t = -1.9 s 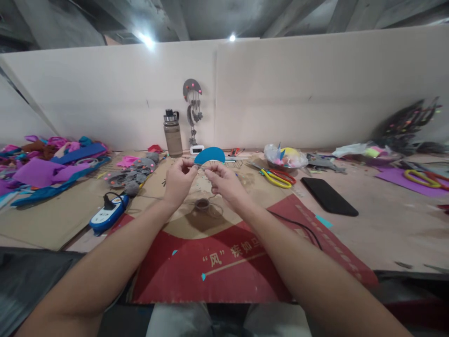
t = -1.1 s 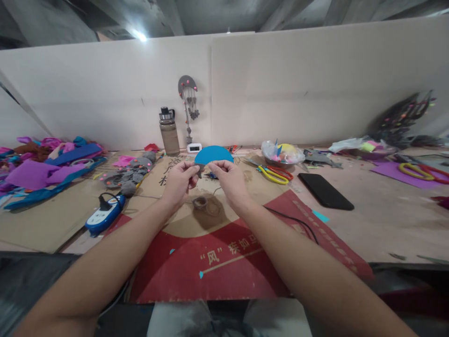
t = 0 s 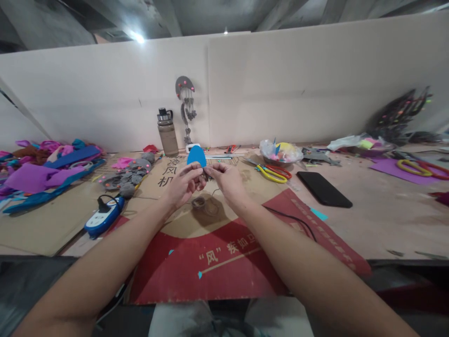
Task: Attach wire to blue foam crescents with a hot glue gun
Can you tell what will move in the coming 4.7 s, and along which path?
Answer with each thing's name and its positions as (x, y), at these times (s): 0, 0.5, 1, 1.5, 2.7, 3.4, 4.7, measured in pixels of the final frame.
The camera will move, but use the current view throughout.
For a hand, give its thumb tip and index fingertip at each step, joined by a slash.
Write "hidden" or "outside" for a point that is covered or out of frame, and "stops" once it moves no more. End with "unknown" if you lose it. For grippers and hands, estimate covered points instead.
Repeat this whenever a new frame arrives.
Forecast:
blue foam crescent: (197, 155) (191, 152) (189, 151) (171, 145) (175, 147) (176, 147) (172, 145)
dark blue hot glue gun: (208, 176) (208, 176) (208, 176) (208, 176) (214, 153) (206, 162) (209, 161)
left hand: (205, 170)/(202, 173) (203, 168)/(201, 173) (199, 168)/(197, 168) (182, 159)/(181, 160) (185, 162)/(184, 165) (187, 163)/(186, 167) (185, 160)/(182, 164)
right hand: (204, 166)/(206, 171) (206, 169)/(200, 172) (203, 174)/(194, 173) (206, 171)/(207, 183) (211, 170)/(211, 163) (207, 175)/(204, 167) (209, 175)/(206, 164)

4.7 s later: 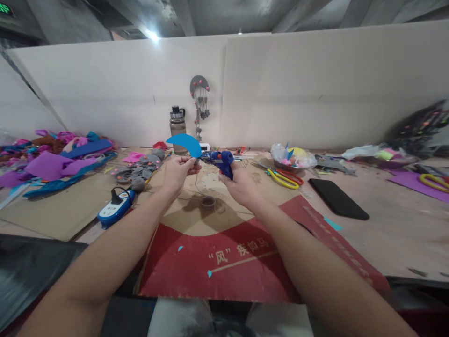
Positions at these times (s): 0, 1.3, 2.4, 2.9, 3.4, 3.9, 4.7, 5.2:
blue foam crescent: (186, 141) (184, 140) (203, 143) (203, 143) (213, 153) (225, 150) (229, 151) (230, 150)
left hand: (197, 158)/(194, 161) (195, 156)/(193, 157) (211, 161)/(209, 163) (212, 162)/(211, 164) (216, 167)/(214, 169) stops
right hand: (221, 174)/(219, 163) (222, 174)/(225, 169) (219, 162)/(221, 169) (220, 162)/(223, 168) (217, 166)/(219, 172) (218, 166)/(219, 169) (224, 162)/(222, 167) (219, 164)/(219, 171)

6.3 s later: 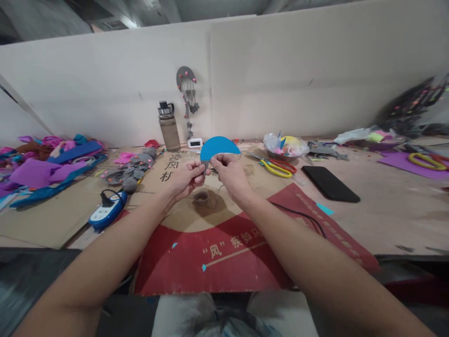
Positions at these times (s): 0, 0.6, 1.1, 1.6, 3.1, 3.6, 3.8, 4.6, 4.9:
blue foam crescent: (220, 145) (194, 147) (192, 144) (194, 144) (218, 151) (214, 147) (217, 147) (219, 146) (211, 149)
left hand: (209, 166)/(206, 171) (208, 169)/(207, 170) (208, 164)/(206, 165) (209, 165)/(207, 164) (208, 163)/(204, 165) (202, 161)/(198, 162) (204, 162)/(199, 162) (205, 162)/(199, 161) (213, 166)/(205, 164)

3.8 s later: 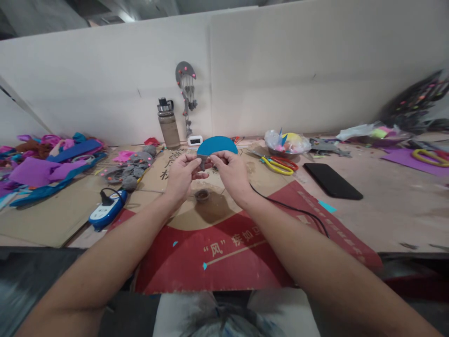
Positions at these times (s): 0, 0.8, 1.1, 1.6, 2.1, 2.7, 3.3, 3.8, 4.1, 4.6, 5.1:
blue foam crescent: (217, 144) (219, 143) (211, 146) (187, 145) (190, 144) (193, 142) (196, 145) (216, 143) (216, 142) (216, 143) (222, 143)
left hand: (204, 159)/(199, 160) (205, 160)/(199, 159) (213, 164)/(205, 161) (204, 159)/(198, 159) (206, 161)/(199, 160) (206, 161)/(203, 161) (212, 167)/(203, 162) (206, 160)/(203, 161) (206, 160)/(201, 161) (205, 157)/(203, 159) (206, 155)/(204, 158)

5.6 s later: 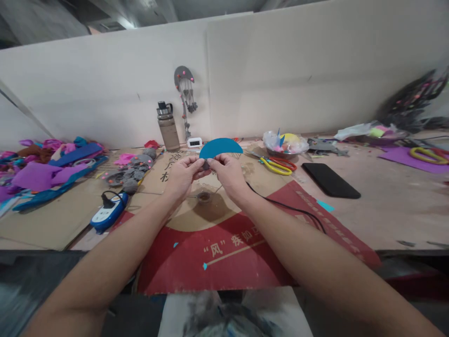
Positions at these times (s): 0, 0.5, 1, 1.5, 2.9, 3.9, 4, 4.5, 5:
blue foam crescent: (220, 146) (198, 138) (189, 140) (194, 146) (195, 146) (184, 140) (184, 141) (188, 142) (188, 142)
dark blue hot glue gun: hidden (220, 169) (220, 169) (220, 169) (220, 169) (220, 169) (227, 170) (229, 165) (223, 140)
left hand: (206, 159)/(205, 162) (187, 152)/(187, 154) (178, 152)/(179, 154) (184, 156)/(184, 158) (185, 157)/(185, 158) (175, 153)/(176, 153) (175, 153)/(175, 153) (179, 153)/(178, 154) (179, 154)/(178, 156)
right hand: (209, 157)/(214, 165) (205, 167)/(204, 174) (216, 158)/(220, 163) (215, 155)/(217, 158) (211, 160)/(216, 165) (218, 165)/(213, 167) (228, 160)/(228, 166) (231, 174)/(231, 172) (217, 158)/(217, 145)

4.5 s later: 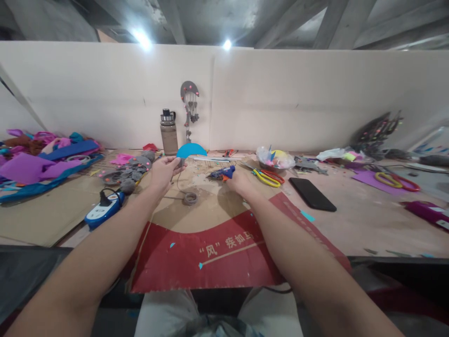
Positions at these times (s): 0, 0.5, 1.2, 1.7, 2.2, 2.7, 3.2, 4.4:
dark blue hot glue gun: (225, 173) (224, 150) (210, 161) (210, 162) (211, 162) (206, 161) (209, 160) hidden
right hand: (227, 182)/(227, 180) (218, 165)/(218, 153) (207, 175)/(205, 167) (208, 175)/(204, 167) (207, 174)/(206, 166) (205, 173)/(203, 164) (208, 173)/(206, 166) unknown

